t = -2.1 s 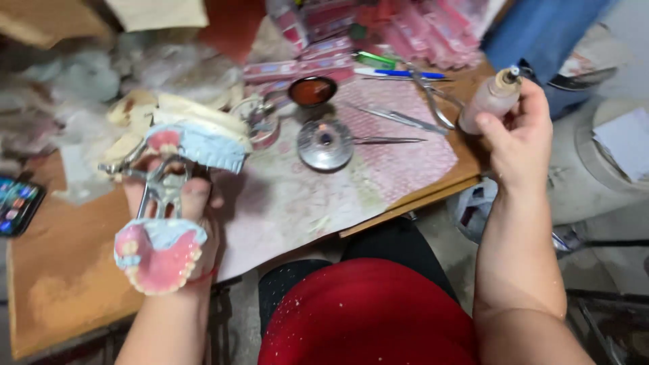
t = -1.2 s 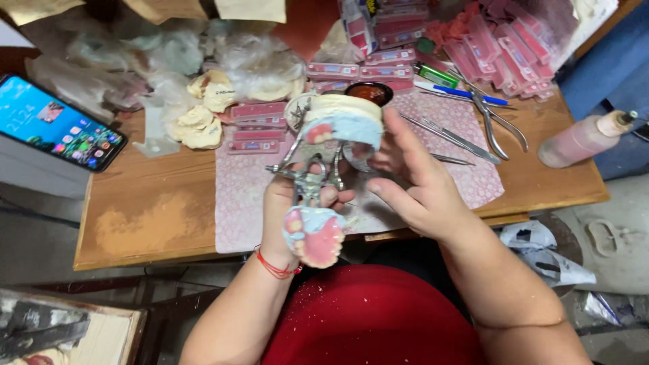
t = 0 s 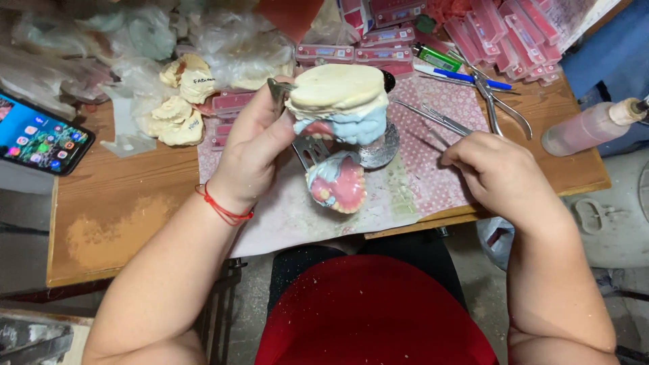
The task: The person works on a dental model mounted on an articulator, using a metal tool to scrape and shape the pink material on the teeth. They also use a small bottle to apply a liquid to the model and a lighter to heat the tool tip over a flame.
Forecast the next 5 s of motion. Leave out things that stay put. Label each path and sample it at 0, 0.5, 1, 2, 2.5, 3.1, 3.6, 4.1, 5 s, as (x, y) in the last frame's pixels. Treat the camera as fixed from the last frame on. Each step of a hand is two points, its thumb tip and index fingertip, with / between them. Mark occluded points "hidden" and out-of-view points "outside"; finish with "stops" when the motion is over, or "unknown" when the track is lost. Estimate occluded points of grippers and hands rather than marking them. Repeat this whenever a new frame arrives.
dental model on metal articulator: (335, 137) (298, 135) (280, 112) (303, 129) (308, 129) (307, 130) (311, 130) (310, 129) (275, 126)
pointed metal wax spatula: (433, 142) (422, 132) (431, 110) (431, 126) (405, 166) (397, 164) (392, 169) (463, 125) (425, 156)
left hand: (295, 117)/(312, 95) (274, 125)/(290, 99) (242, 96)/(282, 75) (270, 125)/(290, 110) (278, 124)/(308, 107) (279, 126)/(310, 103) (281, 123)/(299, 121) (280, 121)/(302, 113) (240, 114)/(264, 92)
right hand: (460, 163)/(446, 162) (423, 132)/(415, 123) (453, 110)/(438, 108) (451, 117)/(432, 122) (415, 165)/(407, 163) (398, 161)/(395, 161) (380, 163)/(378, 170) (480, 131)/(456, 131) (547, 135)/(600, 110)

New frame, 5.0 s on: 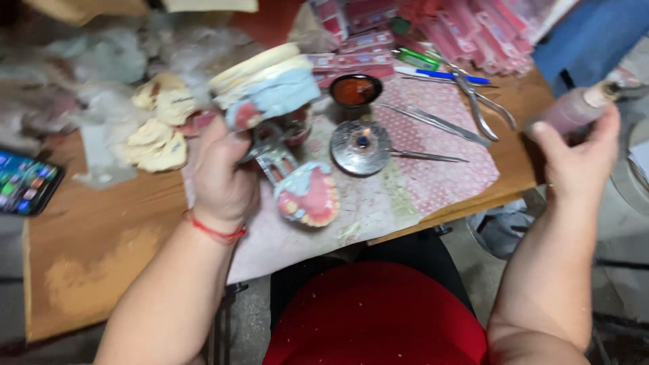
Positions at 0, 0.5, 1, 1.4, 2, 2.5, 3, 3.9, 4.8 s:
dental model on metal articulator: (276, 142) (292, 136) (292, 140) (292, 141) (294, 146) (279, 148) (271, 157) (264, 146) (232, 156)
small plastic bottle with nozzle: (573, 112) (395, 198) (382, 202) (395, 196) (394, 199) (390, 235) (547, 114) (546, 109) (494, 135)
left hand: (238, 133)/(260, 108) (256, 131)/(284, 101) (259, 131)/(290, 100) (260, 132)/(290, 103) (260, 141)/(288, 114) (244, 154)/(260, 141) (237, 141)/(221, 98) (228, 132)/(271, 99) (225, 183)/(255, 123)
right hand: (538, 124)/(585, 97) (384, 231)/(403, 168) (377, 242)/(385, 177) (390, 233)/(399, 174) (388, 238)/(395, 178) (385, 278)/(380, 212) (530, 125)/(560, 100) (535, 119)/(555, 90) (473, 162)/(506, 131)

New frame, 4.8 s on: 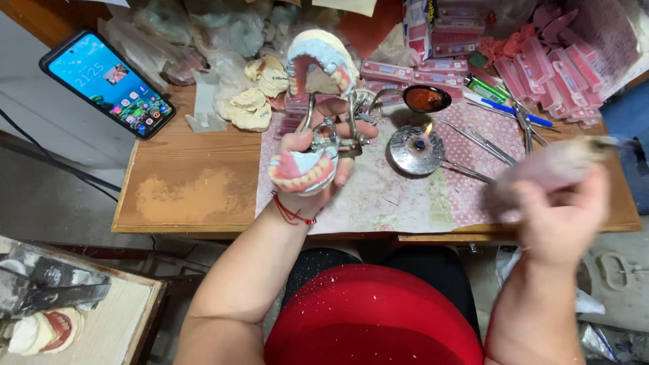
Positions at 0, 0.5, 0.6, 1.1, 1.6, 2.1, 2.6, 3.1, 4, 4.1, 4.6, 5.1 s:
dental model on metal articulator: (319, 120) (316, 123) (317, 125) (307, 133) (311, 153) (313, 168) (308, 172) (306, 171) (306, 175) stops
small plastic bottle with nozzle: (548, 172) (371, 209) (374, 205) (630, 165) (610, 172) stops
long metal carving tool: (475, 143) (475, 143) (475, 143) (475, 143) (475, 143) (488, 138) (470, 200) (422, 212) (419, 218) (420, 218) (419, 215) (422, 225)
left hand: (309, 138)/(343, 100) (307, 136)/(335, 102) (310, 138)/(337, 103) (320, 140)/(339, 128) (327, 156)/(337, 131) (325, 168)/(334, 146) (320, 168)/(329, 145) (316, 165)/(329, 144) (316, 169)/(324, 149) (317, 169)/(325, 147) (318, 171)/(324, 149) (319, 173)/(323, 153)
right hand: (521, 183)/(559, 163) (361, 252)/(377, 183) (363, 245)/(381, 180) (599, 169)/(647, 156) (571, 165)/(584, 176) (504, 158)/(502, 137) (412, 203)/(434, 195) (375, 220)/(390, 209) (374, 225)/(390, 215) (375, 224)/(391, 214) (379, 222)/(395, 212) (374, 230)/(390, 224)

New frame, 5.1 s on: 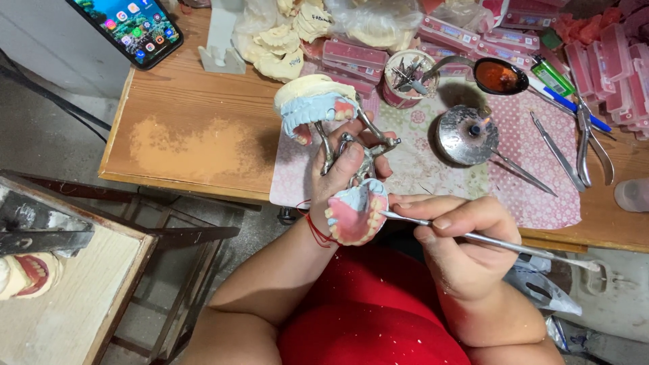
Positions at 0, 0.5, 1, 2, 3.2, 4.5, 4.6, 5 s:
dental model on metal articulator: (340, 156) (343, 159) (335, 148) (343, 136) (461, 210) (390, 113) (410, 121) (419, 119)
small plastic bottle with nozzle: (633, 195) (633, 195) (633, 195) (633, 195) (633, 195) (647, 205) (573, 200) (427, 196)
long metal carving tool: (489, 240) (481, 238) outside outside (539, 144) stops
left hand: (356, 151)/(361, 126) (358, 151)/(365, 132) (356, 144)/(365, 119) (356, 142)/(362, 117) (394, 237)/(417, 149) (375, 50)/(408, 87) (409, 86)/(423, 53) (400, 122)/(410, 52)
right hand: (423, 234)/(446, 231) (422, 238)/(443, 231) (580, 73)/(622, 80) (617, 83)/(621, 67) (464, 276)/(509, 193) (612, 202)/outside (541, 210)/(605, 189) (398, 211)/(438, 164)

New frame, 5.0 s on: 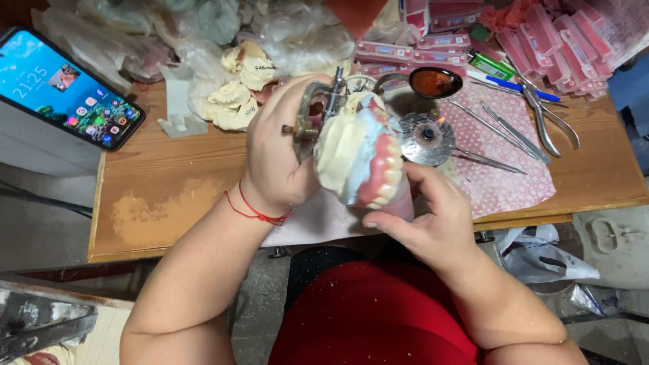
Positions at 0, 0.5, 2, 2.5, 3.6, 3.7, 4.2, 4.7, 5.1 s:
dental model on metal articulator: (350, 142) (340, 123) (341, 160) (348, 152) (345, 133) (343, 132) (346, 133) (336, 141) (334, 143)
small plastic bottle with nozzle: (398, 201) (391, 194) (414, 196) (417, 198) (396, 203) (398, 198) (396, 199) (380, 211) (377, 196)
left hand: (327, 151)/(330, 85) (334, 143)/(323, 101) (320, 158)/(328, 93) (319, 139)/(328, 96) (320, 135)/(316, 125) (320, 130)/(322, 124) (318, 133)/(318, 131) (301, 143)/(299, 132) (305, 146)/(283, 138)
right hand: (370, 223)/(397, 170) (370, 219)/(399, 172) (393, 221)/(419, 177) (391, 223)/(419, 176) (383, 231)/(402, 183) (385, 226)/(406, 178) (386, 227)/(403, 177) (382, 246)/(386, 187) (373, 227)/(386, 176)

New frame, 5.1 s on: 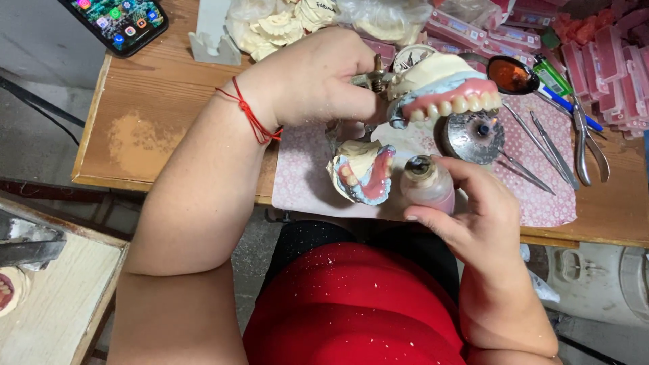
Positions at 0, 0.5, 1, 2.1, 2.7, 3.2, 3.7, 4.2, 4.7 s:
dental model on metal articulator: (401, 117) (400, 122) (395, 118) (412, 104) (417, 101) (383, 125) (368, 105) (425, 110) (421, 134)
small plastic bottle with nozzle: (427, 186) (424, 194) (421, 203) (413, 177) (424, 193) (426, 192) (443, 203) (453, 190) (455, 191)
left hand: (366, 111)/(343, 95) (376, 119)/(362, 116) (382, 107)/(369, 101) (388, 88)/(366, 69) (380, 88)/(375, 56) (391, 108)/(415, 65) (411, 66)/(415, 36) (427, 104)/(430, 30) (413, 139)/(410, 39)
right hand: (409, 216)/(434, 166) (408, 222)/(431, 176) (403, 236)/(428, 182) (400, 212)/(420, 154) (411, 225)/(427, 172) (412, 227)/(435, 173) (422, 237)/(452, 178) (425, 218)/(474, 167) (429, 226)/(468, 173)

